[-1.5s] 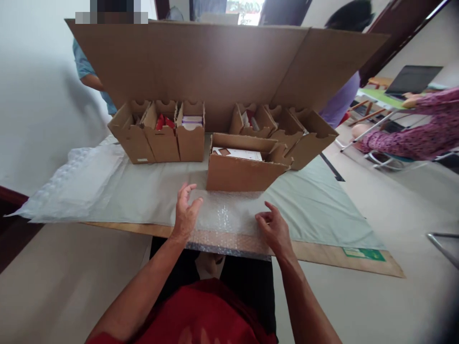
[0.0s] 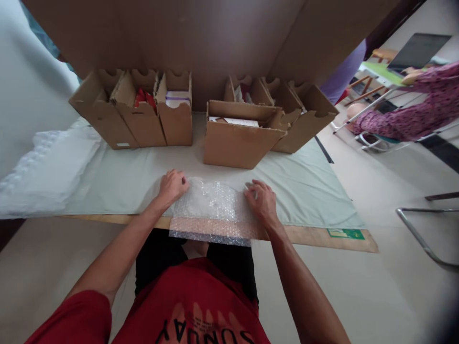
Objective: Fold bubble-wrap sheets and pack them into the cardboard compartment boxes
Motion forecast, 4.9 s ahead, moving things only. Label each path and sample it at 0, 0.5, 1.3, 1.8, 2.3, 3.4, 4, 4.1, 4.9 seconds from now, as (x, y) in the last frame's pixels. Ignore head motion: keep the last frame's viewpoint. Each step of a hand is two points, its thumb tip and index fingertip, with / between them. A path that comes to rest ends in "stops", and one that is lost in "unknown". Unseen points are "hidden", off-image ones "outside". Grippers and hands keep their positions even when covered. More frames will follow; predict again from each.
clear small-bubble wrap sheet: (213, 209) (222, 199) stops
clear small-bubble wrap sheet: hidden (58, 166) (46, 163) (39, 164) outside (86, 169) (103, 176) stops
left hand: (185, 180)/(187, 183) (138, 173)/(137, 164) (3, 151)/(7, 159) (8, 158)/outside outside (55, 166)/(52, 168) (157, 192)/(161, 182) (148, 190)/(151, 180) (43, 173)/(43, 169)
right hand: (249, 190)/(248, 190) (251, 180)/(256, 174) (251, 180)/(252, 180) stops

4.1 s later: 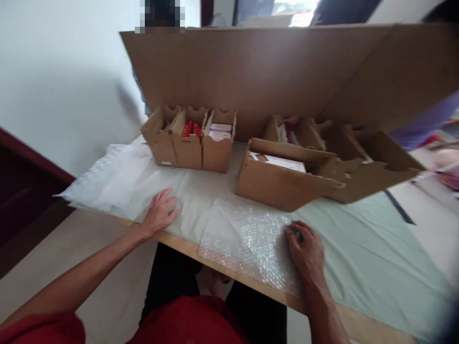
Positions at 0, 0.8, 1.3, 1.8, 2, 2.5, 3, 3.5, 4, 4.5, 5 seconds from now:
whitish large-bubble cushioning sheet: hidden (100, 172) (106, 164) (134, 199) (192, 259) (253, 244) (250, 241) (256, 248) (226, 270) (202, 227) (206, 217)
left hand: (176, 210)/(180, 201) (105, 178)/(105, 175) (90, 161)/(86, 162) (110, 185)/(117, 171) (166, 259)/(174, 255) (218, 223)/(213, 223) (234, 251)/(240, 245) (231, 264)/(239, 250) (219, 270)/(224, 263) (193, 244)/(198, 247) (196, 230)/(191, 239)
right hand: (289, 230)/(287, 227) (286, 227)/(287, 227) (286, 228)/(286, 227) (282, 233)/(282, 224) (264, 261)/(231, 244) (307, 264)/(308, 265) (315, 271)/(310, 266) (320, 293)/(312, 286) (240, 341)/(238, 322) (225, 250)/(224, 249) (223, 233)/(227, 241)

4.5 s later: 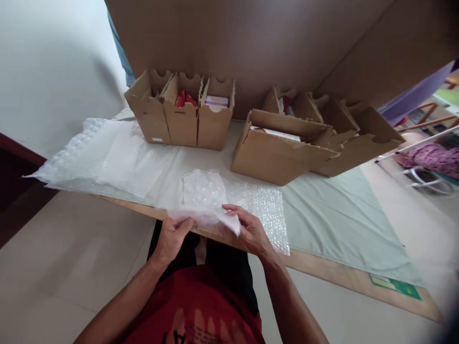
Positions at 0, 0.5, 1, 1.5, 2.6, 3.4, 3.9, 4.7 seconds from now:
whitish large-bubble cushioning sheet: (202, 201) (205, 192) (207, 195) (209, 193) (214, 189) (220, 202) (226, 202) (232, 200)
left hand: (194, 218)/(199, 220) (195, 205)/(191, 214) (194, 204)/(193, 192) (199, 216)/(214, 203) (201, 215)/(216, 202) (201, 214)/(210, 212) (206, 211)/(218, 212) (218, 196)/(224, 199)
right hand: (226, 220)/(224, 220) (224, 206)/(227, 213) (223, 206)/(228, 215) (225, 207)/(228, 215) (210, 219)/(209, 198) (235, 191)/(231, 183) (243, 203)/(237, 200) (233, 187)/(234, 191)

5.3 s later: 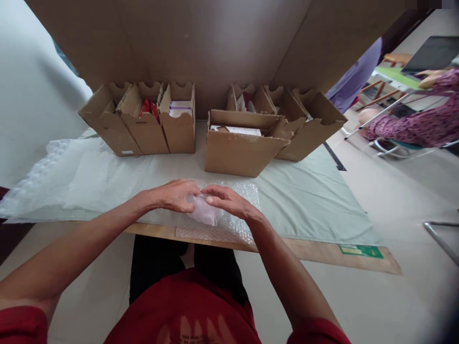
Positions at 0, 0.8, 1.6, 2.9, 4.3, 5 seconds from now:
whitish large-bubble cushioning sheet: (203, 208) (204, 203) (192, 211) (202, 223) (287, 121) (272, 131)
right hand: (203, 200)/(200, 196) (205, 218)/(203, 188) (200, 217)/(201, 214) (202, 228)/(208, 194) (288, 109)/(293, 102) (271, 119)/(275, 112)

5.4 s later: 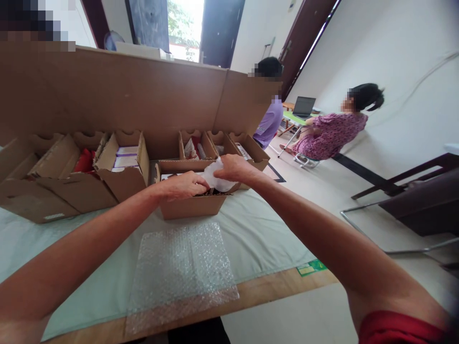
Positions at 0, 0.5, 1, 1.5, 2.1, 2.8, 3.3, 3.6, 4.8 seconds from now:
whitish large-bubble cushioning sheet: (217, 176) (224, 159) (201, 170) (149, 204) (109, 252) (67, 233) stops
left hand: (205, 192)/(209, 197) (197, 195)/(198, 198) (182, 186)/(182, 155) (79, 258)/(109, 219) (65, 280)/(67, 260) (41, 257)/(27, 252) (139, 278)/(135, 259) (135, 287)/(135, 264) (131, 289)/(133, 289)
right hand: (217, 173)/(219, 168) (228, 159)/(228, 157) (203, 171)/(205, 167) (147, 235)/(142, 216) (144, 245)/(145, 235) (220, 236)/(220, 230) (208, 237)/(212, 231) (215, 242)/(216, 233) (214, 292)/(211, 262)

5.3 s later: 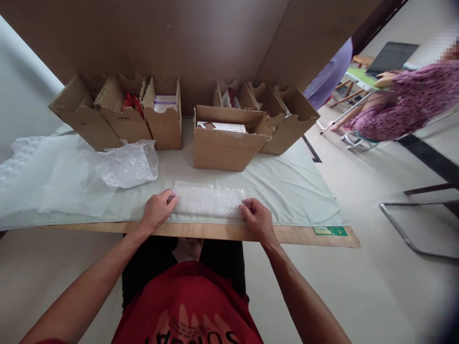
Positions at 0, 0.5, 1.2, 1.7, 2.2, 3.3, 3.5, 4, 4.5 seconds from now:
clear small-bubble wrap sheet: (209, 201) (210, 198) (208, 198) (208, 201) (204, 219) (200, 209) stops
left hand: (176, 198)/(176, 202) (177, 192)/(174, 193) (212, 225)/(214, 206) (202, 221)/(207, 211) (196, 248)/(213, 231) (188, 224)/(190, 218) (188, 219)/(190, 219) (186, 218)/(187, 205) (188, 223)/(183, 203)
right hand: (241, 205)/(241, 205) (240, 201)/(243, 195) (246, 200)/(249, 196) (238, 204)/(239, 206) (234, 232)/(236, 223) (211, 221)/(211, 221) (211, 218)/(211, 217) (211, 220)/(213, 208) (214, 223)/(216, 209)

